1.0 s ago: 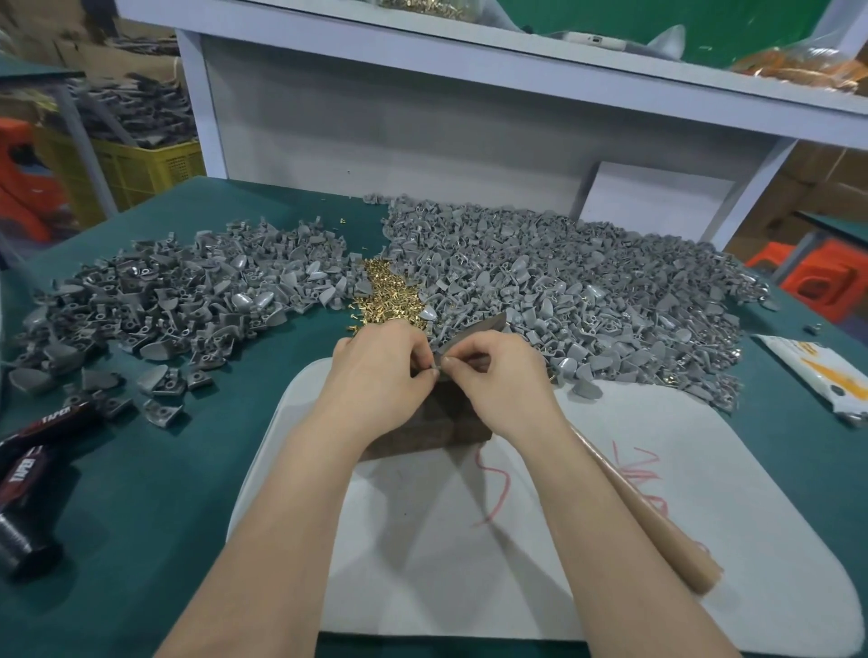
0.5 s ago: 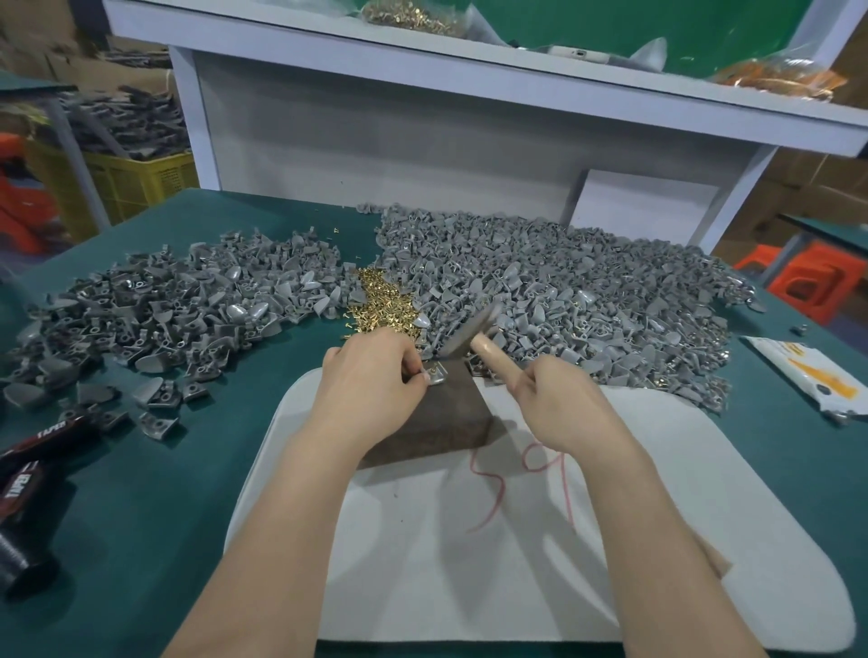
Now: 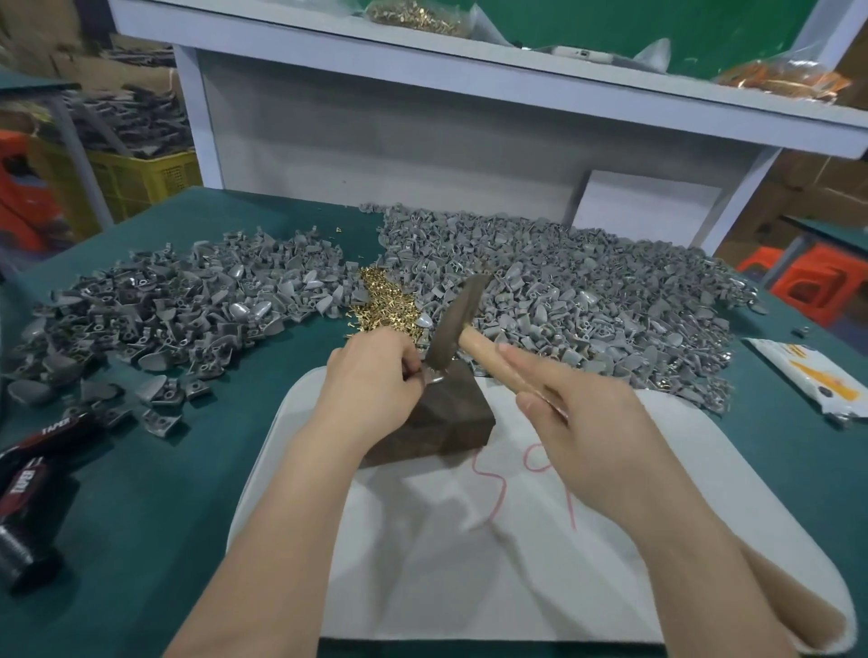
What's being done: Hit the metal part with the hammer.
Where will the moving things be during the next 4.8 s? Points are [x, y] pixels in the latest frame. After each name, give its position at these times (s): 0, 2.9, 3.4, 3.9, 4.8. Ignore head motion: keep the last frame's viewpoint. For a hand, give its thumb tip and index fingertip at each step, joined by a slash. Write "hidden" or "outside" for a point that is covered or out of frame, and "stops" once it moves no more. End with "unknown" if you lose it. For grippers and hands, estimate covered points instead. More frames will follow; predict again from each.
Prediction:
wooden-handled hammer: [505, 370] [521, 416] stops
bunch of gray metal parts: [138, 353] [138, 353] [166, 317] [295, 342] [237, 348]
left hand: [427, 367]/[424, 375] [195, 236]/[182, 206] [161, 320]/[113, 317] [202, 294]/[201, 280] [279, 269]/[286, 257]

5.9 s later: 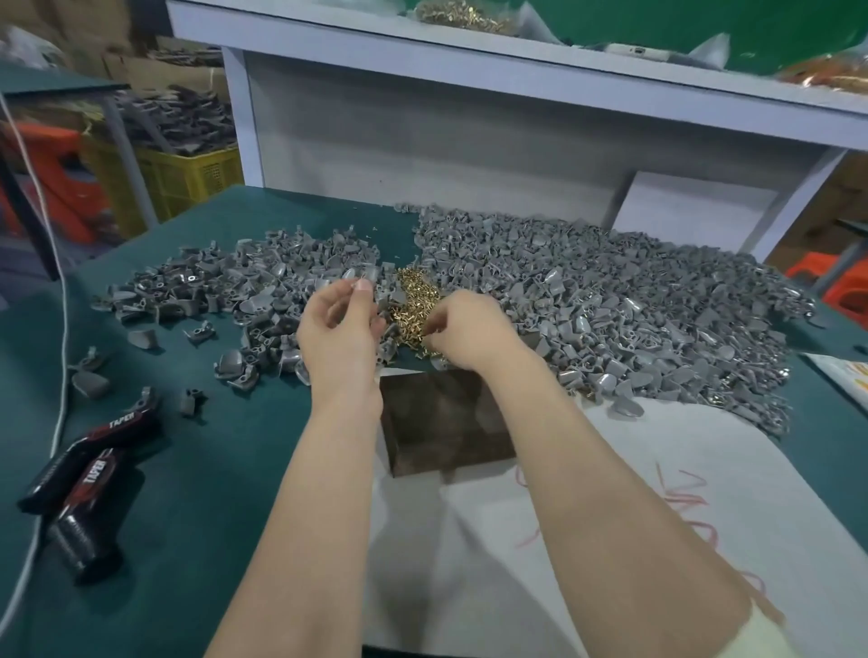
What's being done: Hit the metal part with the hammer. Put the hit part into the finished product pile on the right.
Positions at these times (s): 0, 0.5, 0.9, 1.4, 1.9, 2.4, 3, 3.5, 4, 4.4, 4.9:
small gray metal part: [364, 278] [361, 287] [488, 361] [493, 355] [493, 378] [480, 379] stops
left hand: [366, 281]/[362, 283] [359, 290]/[358, 290] [485, 354]/[478, 357] [495, 351]/[498, 349] [490, 368]/[485, 362] [485, 377]/[482, 375] [478, 375]/[478, 378] [484, 377]/[479, 385] stops
right hand: [430, 336]/[425, 334] [390, 348]/[392, 345] [504, 335]/[503, 328] [493, 351]/[496, 336] [503, 358]/[497, 359] [495, 362]/[484, 364] [498, 359]/[484, 354] [489, 370]/[482, 365] [492, 370]/[486, 373] stops

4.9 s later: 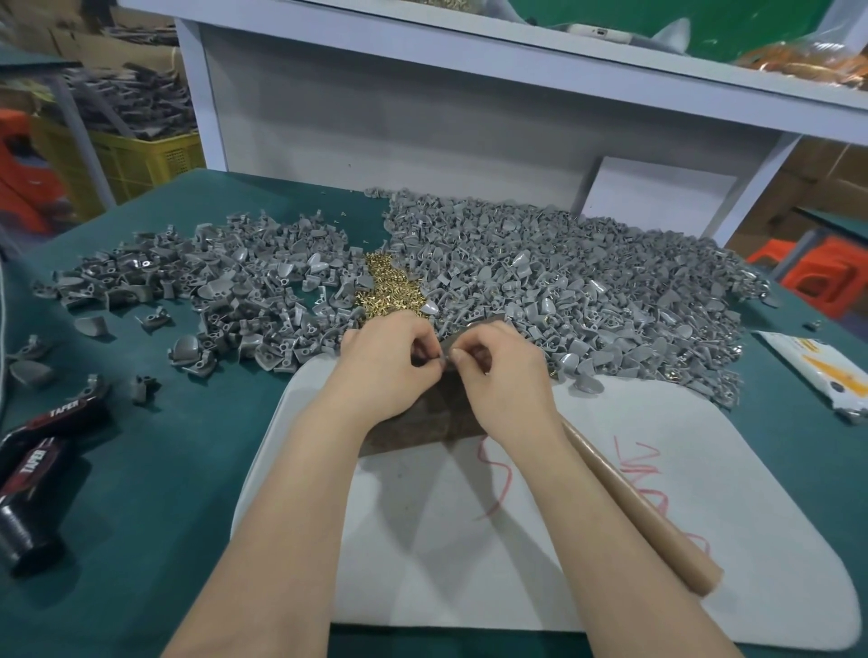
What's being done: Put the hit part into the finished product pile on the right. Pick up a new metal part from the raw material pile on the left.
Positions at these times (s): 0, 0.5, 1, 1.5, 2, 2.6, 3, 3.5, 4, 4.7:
wooden-handled hammer: [604, 468] [604, 468] [604, 468] [512, 354] [519, 315] [539, 290] [502, 343] [497, 365] [522, 410] [522, 410]
small gray metal part: [448, 360] [447, 358] [446, 358] [450, 358] [443, 356] [444, 354] [439, 358] [444, 356] [521, 259] hidden
left hand: [447, 358]/[439, 363] [444, 359]/[440, 360] [447, 359]/[443, 360] [440, 358]/[438, 362] [433, 353]/[431, 359] [435, 351]/[431, 358] [433, 353]/[431, 359] [435, 351]/[435, 355] [359, 271]/[365, 256] [300, 283]/[299, 266]
right hand: [458, 350]/[451, 352] [458, 346]/[451, 350] [456, 342]/[449, 344] [509, 371]/[522, 380] [519, 337]/[502, 282] [538, 323]/[519, 264] [507, 346]/[483, 292] [486, 363]/[487, 362] [496, 262]/[506, 233] [366, 324]/[367, 321]

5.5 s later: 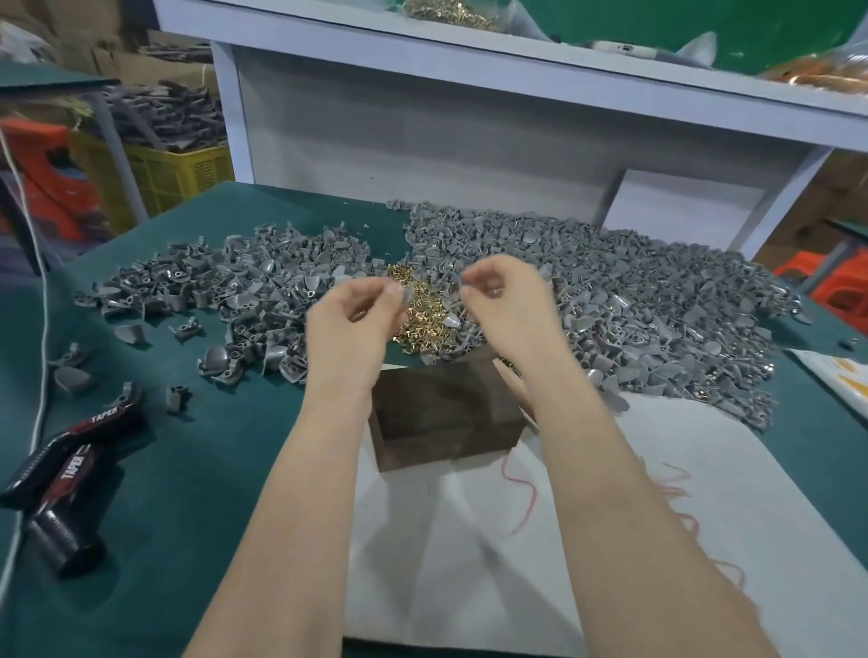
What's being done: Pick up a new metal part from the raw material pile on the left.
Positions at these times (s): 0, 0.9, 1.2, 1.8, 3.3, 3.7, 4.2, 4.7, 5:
small gray metal part: [391, 289] [471, 359] [481, 358] [478, 373] [471, 374] stops
left hand: [401, 288]/[402, 284] [468, 351]/[468, 352] [483, 359]/[482, 349] [474, 363]/[471, 356] [469, 369]/[461, 380] [468, 371]/[464, 372] [472, 370]/[463, 375] stops
right hand: [458, 288]/[452, 275] [502, 325]/[496, 318] [494, 354]/[487, 335] [484, 356]/[479, 358] [475, 365]/[469, 367] [482, 351]/[470, 348] [477, 357]/[468, 358] [475, 366]/[464, 360] [474, 365]/[465, 363]

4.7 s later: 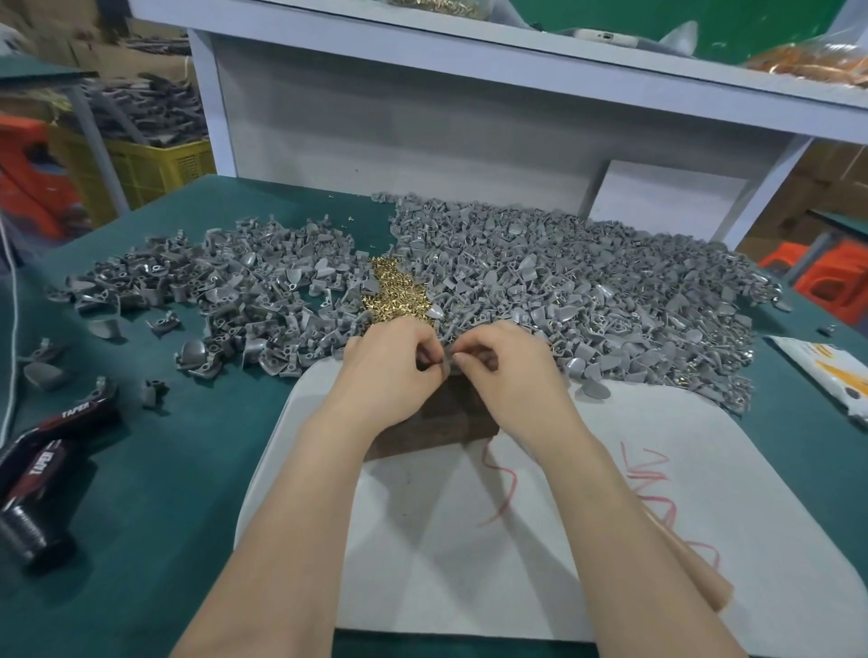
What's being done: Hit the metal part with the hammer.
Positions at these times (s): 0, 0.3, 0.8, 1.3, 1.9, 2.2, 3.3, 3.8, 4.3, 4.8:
wooden-handled hammer: [685, 559] [685, 559] [685, 559] [518, 387] [543, 328] [546, 306] [543, 423] stops
small gray metal part: [449, 362] [449, 361] [451, 364] [458, 365] [458, 362] [457, 362] [465, 341] hidden hidden hidden
small gray metal part: hidden hidden hidden hidden hidden hidden hidden hidden [292, 283] [351, 291]
left hand: [449, 362]/[442, 371] [451, 363]/[444, 370] [451, 361]/[446, 367] [451, 364]/[444, 368] [449, 363]/[445, 370] [450, 364]/[445, 372] [456, 346]/[458, 349] [285, 298]/[286, 280] [299, 298]/[295, 279] [340, 293]/[345, 285]
right hand: [457, 355]/[446, 350] [456, 354]/[447, 352] [458, 356]/[451, 357] [509, 394]/[527, 406] [541, 381]/[521, 312] [547, 368]/[527, 299] [472, 337]/[471, 324] [385, 303]/[383, 276] [359, 311]/[352, 309] [387, 314]/[384, 313]

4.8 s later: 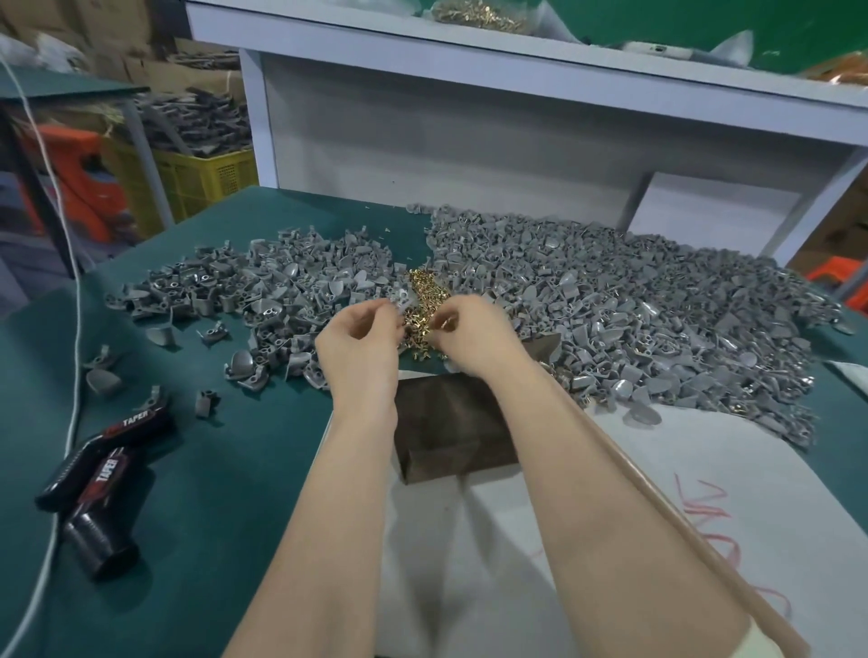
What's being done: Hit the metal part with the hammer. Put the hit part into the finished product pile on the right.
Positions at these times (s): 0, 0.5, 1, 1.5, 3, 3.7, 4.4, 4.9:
wooden-handled hammer: [637, 482] [637, 482] [637, 482] [637, 482] [637, 482] [624, 360] [529, 327] [528, 329]
small gray metal part: [397, 307] [388, 300] [513, 353] [510, 360] [486, 375] stops
left hand: [386, 308]/[393, 301] [396, 301]/[385, 290] [508, 350]/[510, 346] [509, 361]/[517, 353] [491, 377]/[485, 384] [486, 373]/[485, 381] [482, 377]/[484, 389] [490, 375]/[484, 383]
right hand: [429, 329]/[425, 327] [429, 338]/[427, 342] [532, 351]/[523, 338] [513, 358]/[515, 341] [497, 367]/[486, 362] [587, 373]/[590, 350] [488, 358]/[484, 357] [492, 365]/[490, 368]

